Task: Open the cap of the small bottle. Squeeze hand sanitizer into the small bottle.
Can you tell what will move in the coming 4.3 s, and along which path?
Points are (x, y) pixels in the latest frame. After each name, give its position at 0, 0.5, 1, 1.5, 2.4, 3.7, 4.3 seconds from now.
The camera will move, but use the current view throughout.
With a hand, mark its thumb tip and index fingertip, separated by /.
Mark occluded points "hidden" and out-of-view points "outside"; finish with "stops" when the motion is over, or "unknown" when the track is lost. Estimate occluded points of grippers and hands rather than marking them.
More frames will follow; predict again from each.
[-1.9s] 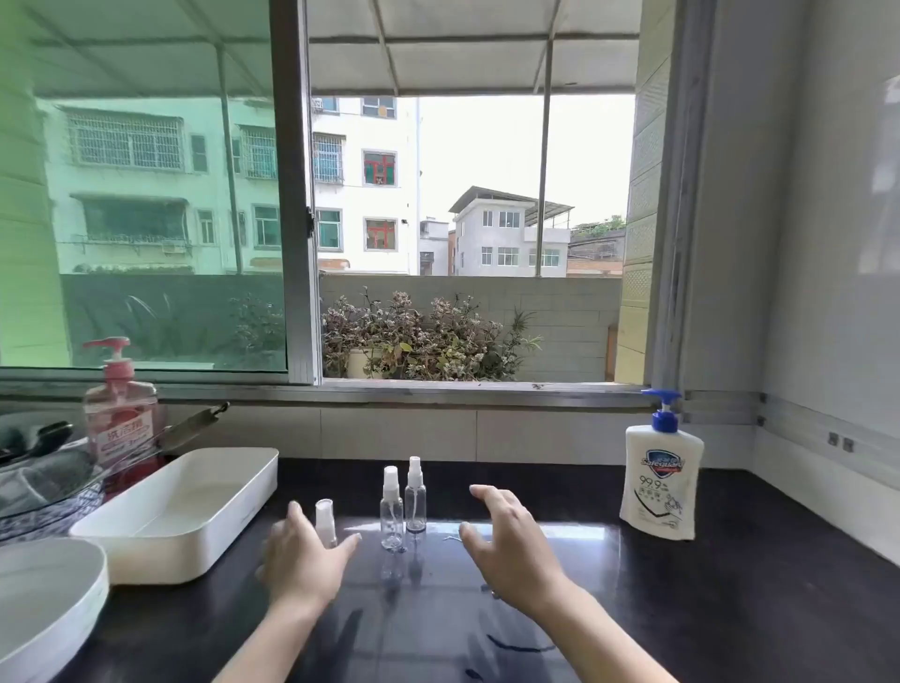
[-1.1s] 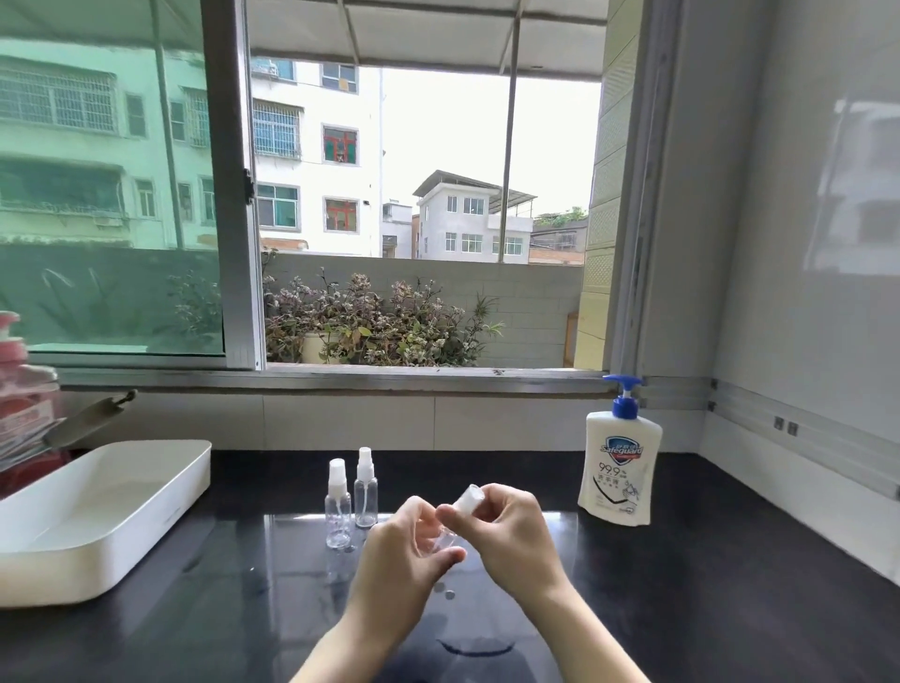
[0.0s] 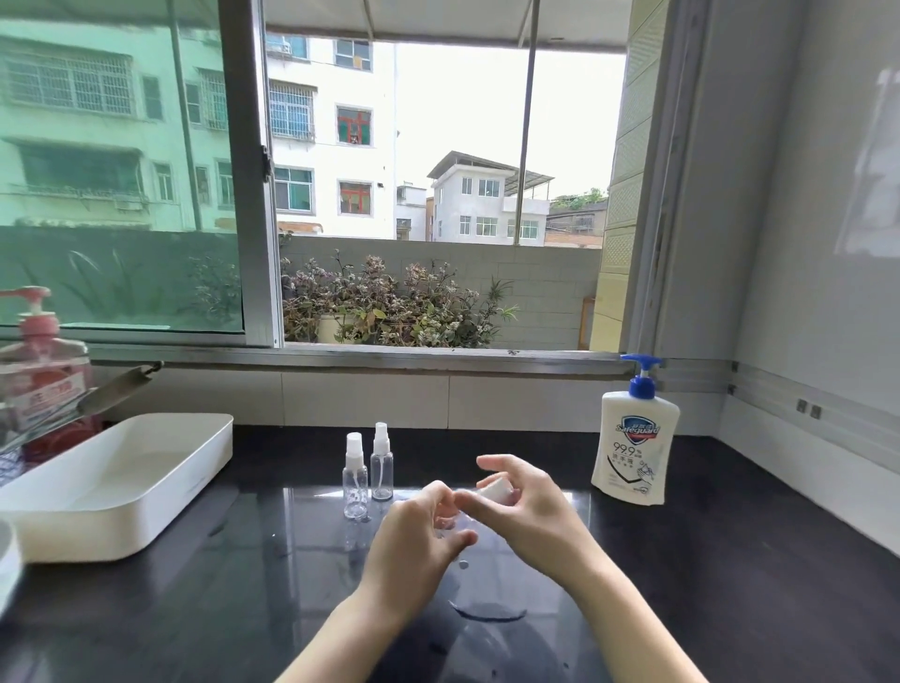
small clear plastic bottle: (453, 520) (422, 492) (442, 481) (541, 425) (602, 370) stops
white spray cap with tube: (495, 491) (536, 493) (514, 585) (507, 556) stops
left hand: (476, 530)/(459, 516) (440, 499)/(431, 478) (462, 493)/(444, 470) (556, 435)/(545, 424) (618, 374)/(607, 356) (611, 373)/(607, 353) (611, 379)/(609, 363)
right hand: (454, 495)/(469, 466) (521, 500)/(507, 481) (491, 579)/(487, 544) (651, 373)/(639, 331) (652, 376)/(631, 353) (650, 351)/(630, 356) (654, 364)/(632, 361)

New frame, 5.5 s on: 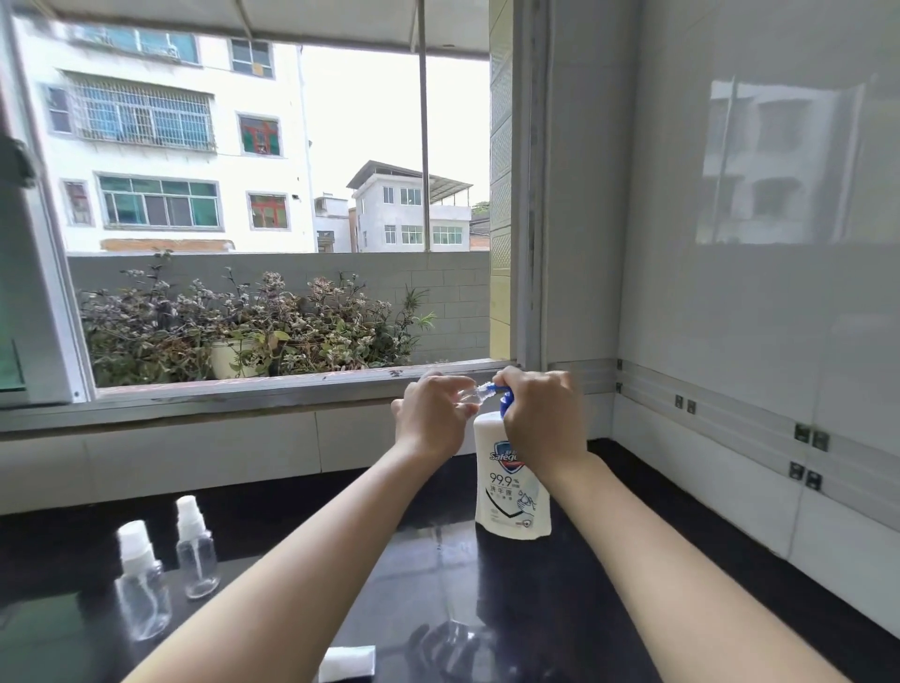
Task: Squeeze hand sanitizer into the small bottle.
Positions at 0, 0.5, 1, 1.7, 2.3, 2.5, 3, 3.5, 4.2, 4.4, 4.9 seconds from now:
right hand: (524, 388)/(502, 379) (521, 406)/(497, 384) (514, 388)/(509, 325) (521, 397)/(508, 381) (515, 376)/(500, 378) (521, 386)/(503, 382) (519, 384)/(501, 388) (522, 373)/(501, 376) (519, 386)/(501, 385) (523, 371)/(503, 376) (521, 383)/(503, 386)

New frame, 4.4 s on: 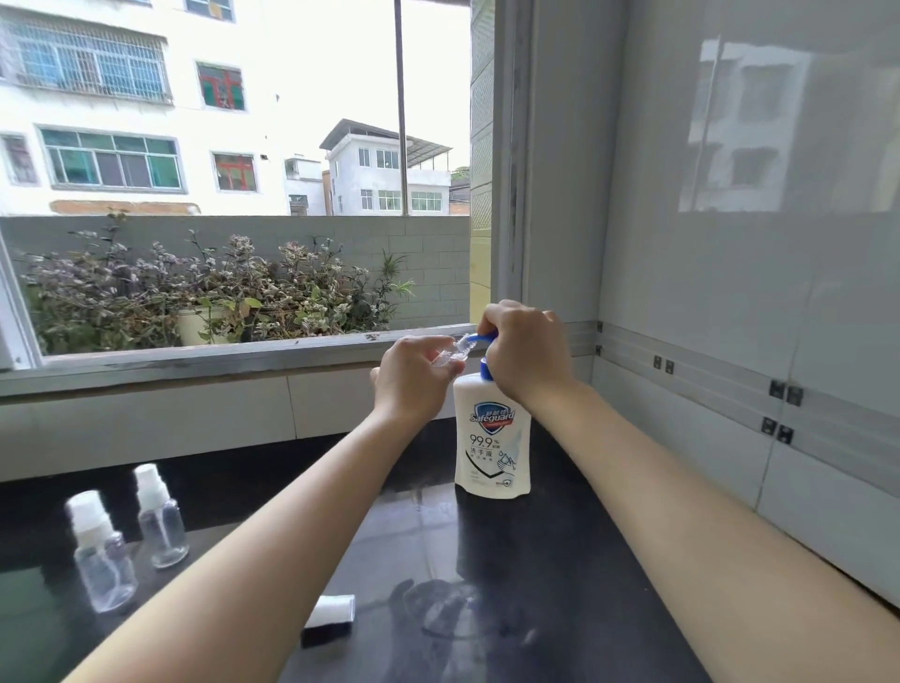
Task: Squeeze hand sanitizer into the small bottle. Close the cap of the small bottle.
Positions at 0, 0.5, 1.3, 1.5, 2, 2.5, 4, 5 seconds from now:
small clear plastic bottle: (449, 355) (450, 364) (452, 362) (453, 357) (453, 355) (454, 355) (235, 563) (265, 617)
white spray cap with tube: (332, 610) (332, 610) (332, 610) (332, 610) (332, 610) (332, 610) (347, 522) (323, 566)
left hand: (465, 358)/(453, 337) (467, 363)/(454, 344) (468, 365)/(454, 346) (469, 360)/(454, 343) (469, 359)/(454, 340) (468, 360)/(455, 341) (262, 568)/(256, 543) (315, 603)/(318, 553)
right hand: (504, 331)/(484, 336) (502, 343)/(483, 347) (504, 341)/(483, 342) (503, 333)/(481, 333) (503, 336)/(482, 332) (504, 337)/(483, 331) (318, 521)/(329, 505) (313, 570)/(309, 548)

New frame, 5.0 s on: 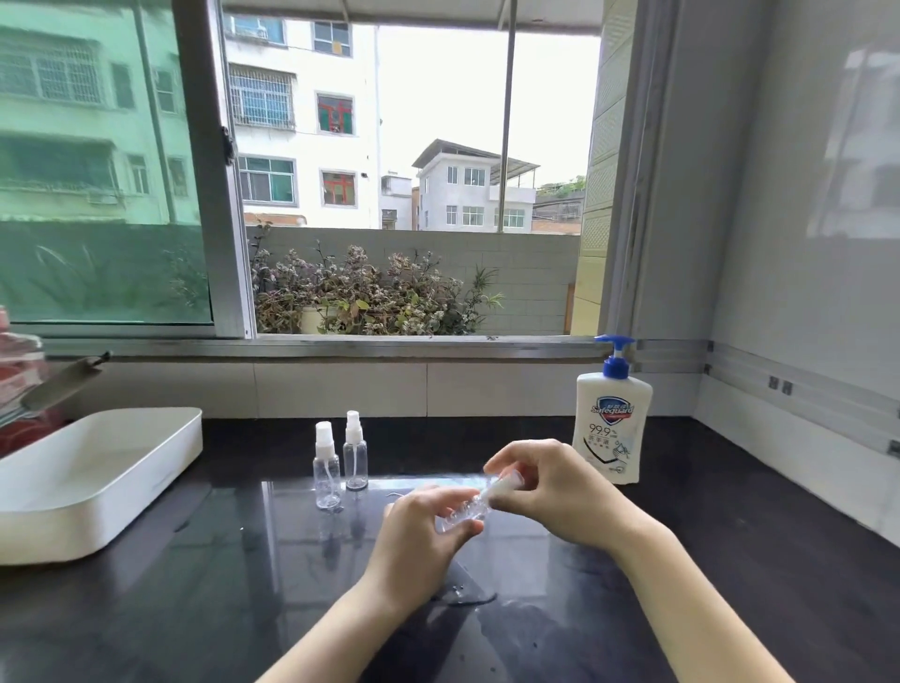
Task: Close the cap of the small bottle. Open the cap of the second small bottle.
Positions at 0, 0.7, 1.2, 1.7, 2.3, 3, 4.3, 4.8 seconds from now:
small clear plastic bottle: (460, 515) (472, 525) (472, 517) (483, 512) (480, 461) (468, 452) stops
white spray cap with tube: (503, 486) (508, 506) (516, 489) (517, 478) (484, 422) (469, 425) stops
small clear plastic bottle: (326, 482) (326, 482) (326, 482) (326, 482) (326, 482) (326, 482) (472, 522) (466, 519)
white spray cap with tube: (323, 438) (323, 438) (323, 438) (323, 438) (323, 438) (323, 438) (489, 460) (487, 462)
left hand: (488, 517)/(488, 484) (502, 529)/(498, 494) (498, 521)/(495, 490) (503, 506)/(497, 489) (421, 463)/(421, 441) (347, 468)/(296, 446) (496, 511)/(500, 479) (487, 512)/(479, 478)
right hand: (490, 492)/(486, 477) (479, 475)/(509, 505) (492, 490)/(497, 471) (489, 480)/(526, 511) (476, 421)/(487, 446) (488, 444)/(497, 428) (458, 495)/(471, 459) (477, 481)/(471, 444)

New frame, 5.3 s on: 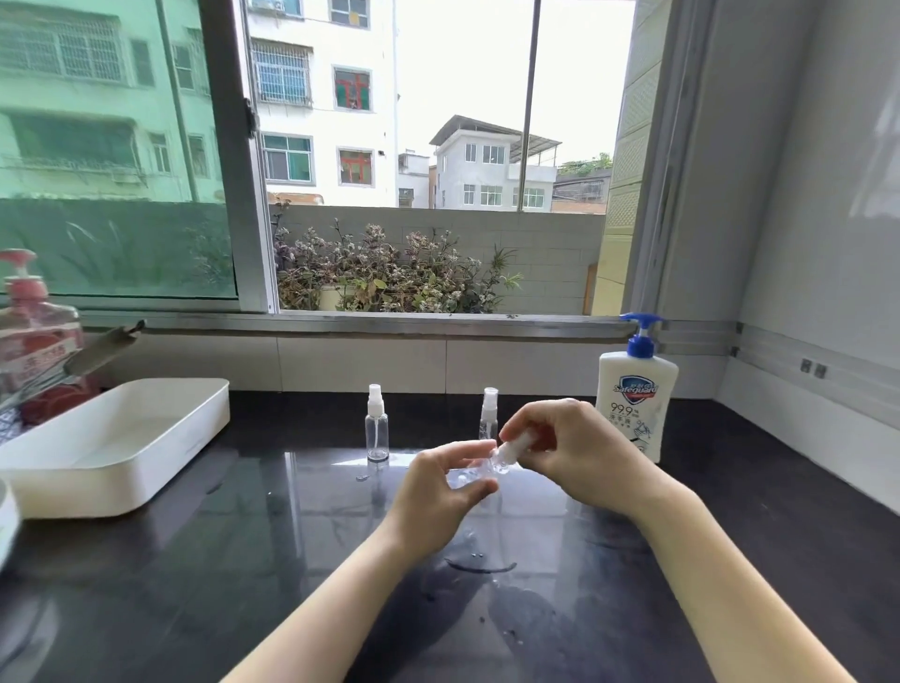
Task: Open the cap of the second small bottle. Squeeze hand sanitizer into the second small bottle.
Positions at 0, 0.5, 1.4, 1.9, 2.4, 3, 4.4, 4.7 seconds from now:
small clear plastic bottle: (472, 472) (470, 468) (485, 434) (588, 366) (618, 330) (613, 331) stops
white spray cap with tube: (516, 446) (548, 422) (520, 554) stops
left hand: (499, 482)/(499, 440) (485, 475)/(485, 437) (491, 436)/(480, 406) (594, 369)/(578, 356) (624, 339)/(601, 320) (617, 340)/(601, 319) stops
right hand: (516, 449)/(499, 440) (530, 422)/(515, 420) (564, 394)/(556, 389) (651, 325)/(640, 305) (652, 324)/(639, 302) (650, 315)/(635, 319) (651, 328)/(633, 325) (648, 332)/(631, 328)

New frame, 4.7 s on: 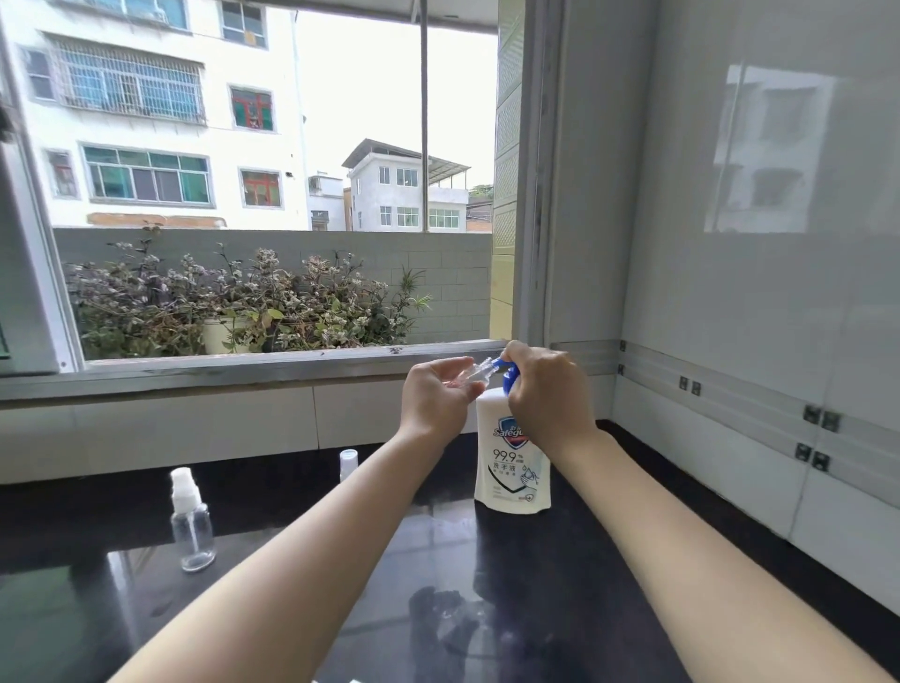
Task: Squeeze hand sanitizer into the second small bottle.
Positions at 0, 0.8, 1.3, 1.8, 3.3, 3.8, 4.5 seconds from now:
right hand: (523, 367)/(506, 363) (524, 368)/(508, 364) (524, 367)/(508, 365) (522, 352)/(506, 351) (526, 385)/(510, 378) (521, 355)/(501, 348) (522, 366)/(504, 357)

